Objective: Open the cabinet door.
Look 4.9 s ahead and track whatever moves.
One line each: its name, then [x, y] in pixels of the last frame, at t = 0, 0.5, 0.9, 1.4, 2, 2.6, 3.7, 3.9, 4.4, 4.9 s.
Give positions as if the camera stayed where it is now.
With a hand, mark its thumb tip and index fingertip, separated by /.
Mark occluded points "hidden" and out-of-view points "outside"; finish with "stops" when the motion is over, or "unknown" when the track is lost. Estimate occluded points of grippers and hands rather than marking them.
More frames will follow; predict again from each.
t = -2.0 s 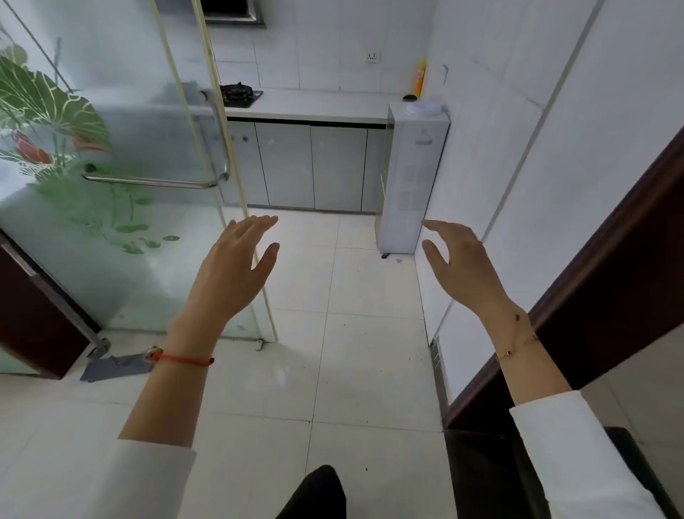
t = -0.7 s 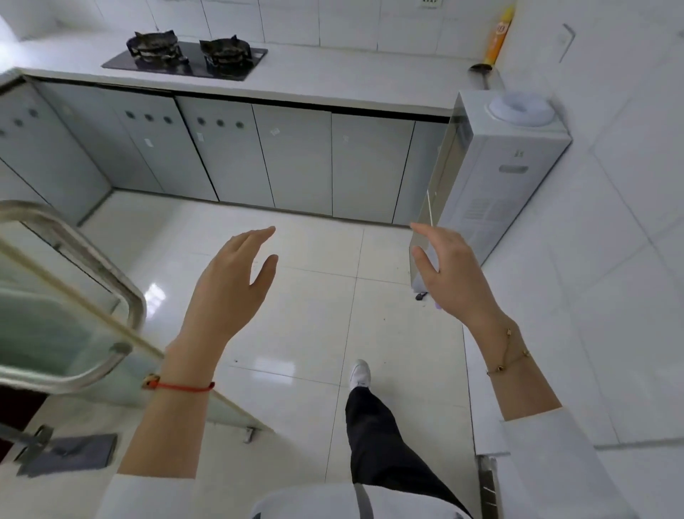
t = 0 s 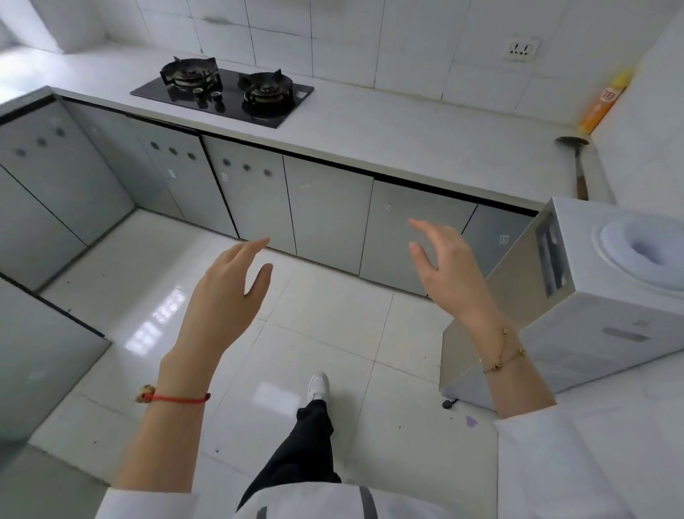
grey cabinet door with black trim (left-hinged): [327, 214] [327, 214] [327, 214] [327, 214] [327, 214] [327, 214] [326, 206] [323, 207] [319, 222] [307, 229]
left hand: [266, 267]/[265, 240] [271, 148]/[270, 134] [279, 122]/[280, 112] [300, 116]/[301, 109] [318, 167]/[320, 162] [334, 205]/[336, 198] [359, 179]/[361, 175] [354, 184]/[356, 180] [349, 222]/[338, 204] [320, 231]/[310, 216]
right hand: [414, 242]/[412, 221] [368, 143]/[369, 132] [358, 121]/[359, 113] [371, 117]/[369, 110] [375, 170]/[376, 163] [372, 199]/[373, 189] [372, 188]/[374, 175] [369, 191]/[370, 178] [353, 205]/[351, 195] [323, 217]/[319, 206]

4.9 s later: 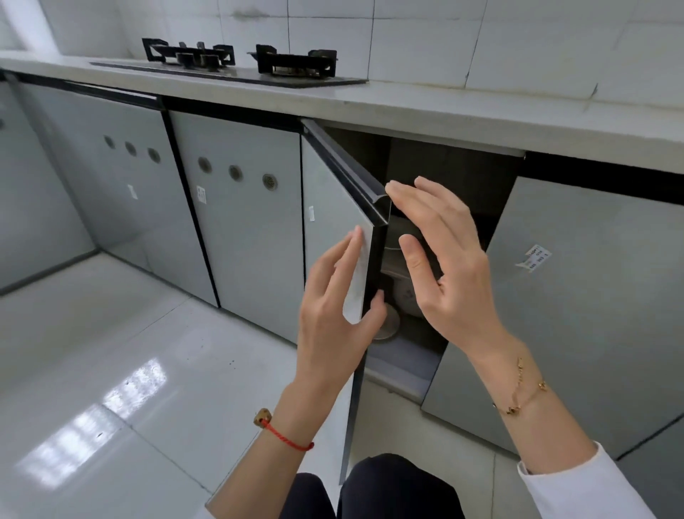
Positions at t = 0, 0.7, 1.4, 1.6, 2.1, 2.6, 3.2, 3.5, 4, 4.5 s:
grey cabinet door with black trim (left-hinged): [336, 289] [254, 299] [234, 291] [234, 289] [262, 251] stops
grey cabinet door with black trim (right-hinged): [561, 316] [561, 316] [561, 316] [561, 316] [561, 316] [561, 316] [561, 316] [585, 320] [600, 369] [671, 456]
left hand: [378, 288]/[354, 232] [175, 280]/[151, 216] [114, 258]/[82, 198] [115, 257]/[71, 204] [216, 228]/[196, 186] [377, 222]/[372, 184] [509, 216]/[499, 182] [515, 215]/[514, 190] [538, 261]/[544, 232] outside
right hand: [406, 230]/[397, 187] [172, 213]/[148, 163] [102, 205]/[76, 146] [112, 209]/[81, 147] [248, 201]/[242, 152] [421, 207]/[425, 166] [530, 201]/[543, 162] [531, 202]/[544, 162] [572, 232]/[586, 188] outside

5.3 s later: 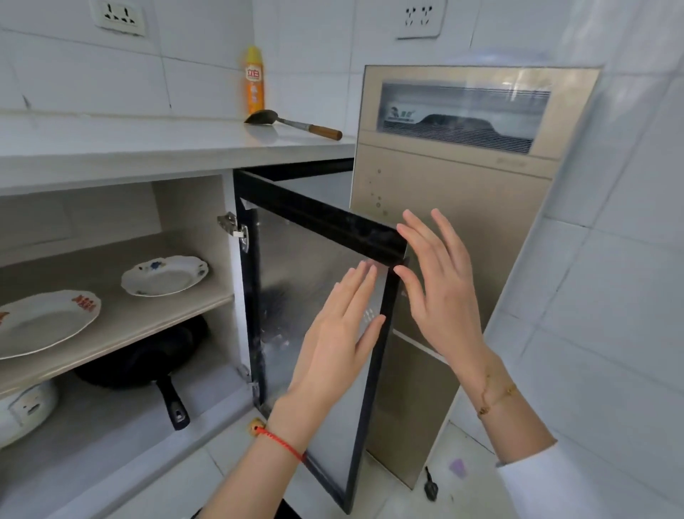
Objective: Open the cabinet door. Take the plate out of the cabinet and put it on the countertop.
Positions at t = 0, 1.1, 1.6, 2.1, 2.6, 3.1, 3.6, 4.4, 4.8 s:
grey cabinet door with black trim (right-hinged): [310, 326] [317, 337] [203, 397] stops
left hand: [383, 314]/[372, 266] [349, 296]/[342, 252] [166, 329]/[150, 273] outside outside outside outside outside outside
right hand: [403, 260]/[404, 224] [401, 257]/[394, 226] [254, 276]/[246, 237] outside outside outside outside outside outside

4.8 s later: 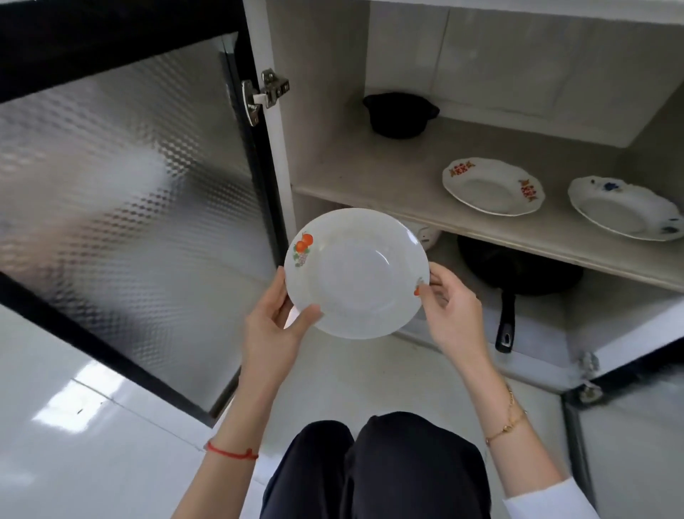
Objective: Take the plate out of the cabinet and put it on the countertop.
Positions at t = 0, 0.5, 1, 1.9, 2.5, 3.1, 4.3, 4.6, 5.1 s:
round white plate with orange fruit print: [357, 273] [358, 271] [372, 138] outside outside outside outside stops
left hand: [322, 310]/[291, 265] [323, 305]/[288, 260] [307, 176]/[243, 115] outside outside outside outside outside outside
right hand: [422, 285]/[415, 264] [419, 286]/[415, 264] [492, 149]/[478, 109] outside outside outside outside outside outside

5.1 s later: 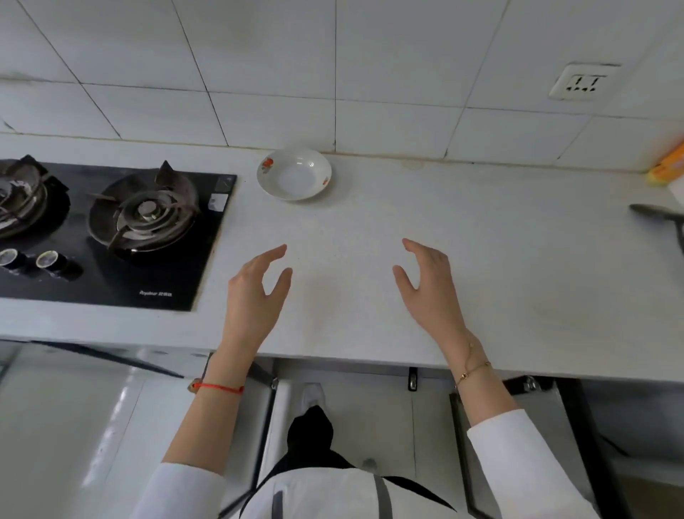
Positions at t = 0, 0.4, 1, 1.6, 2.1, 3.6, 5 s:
scalloped white plate with red patterns: hidden hidden hidden [386, 357] [386, 357] [380, 335] [333, 400]
left hand: [288, 270]/[285, 250] [310, 378]/[310, 349] [311, 407]/[314, 378] [331, 419]/[332, 399] [339, 383]/[340, 371] [357, 339]/[355, 334] [310, 410]/[303, 398]
right hand: [398, 266]/[406, 240] [440, 355]/[442, 321] [436, 395]/[440, 362] [422, 412]/[423, 393] [402, 381]/[405, 367] [407, 340]/[402, 338] [363, 398]/[362, 388]

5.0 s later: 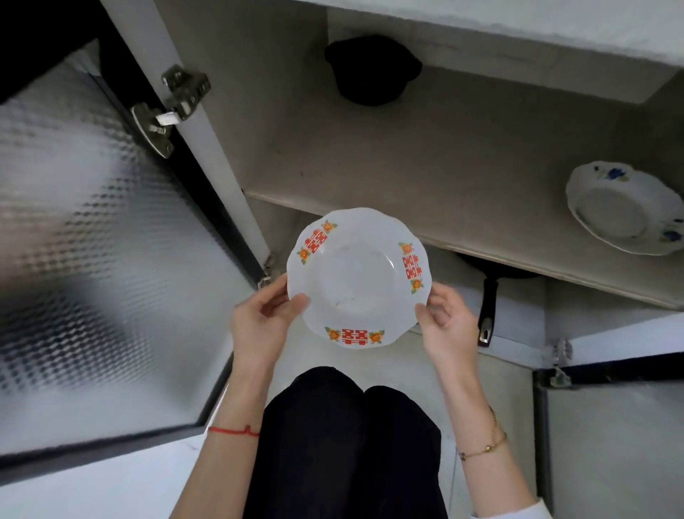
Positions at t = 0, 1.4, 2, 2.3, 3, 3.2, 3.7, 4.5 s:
scalloped white plate with red patterns: [359, 278] hidden hidden hidden outside outside outside outside

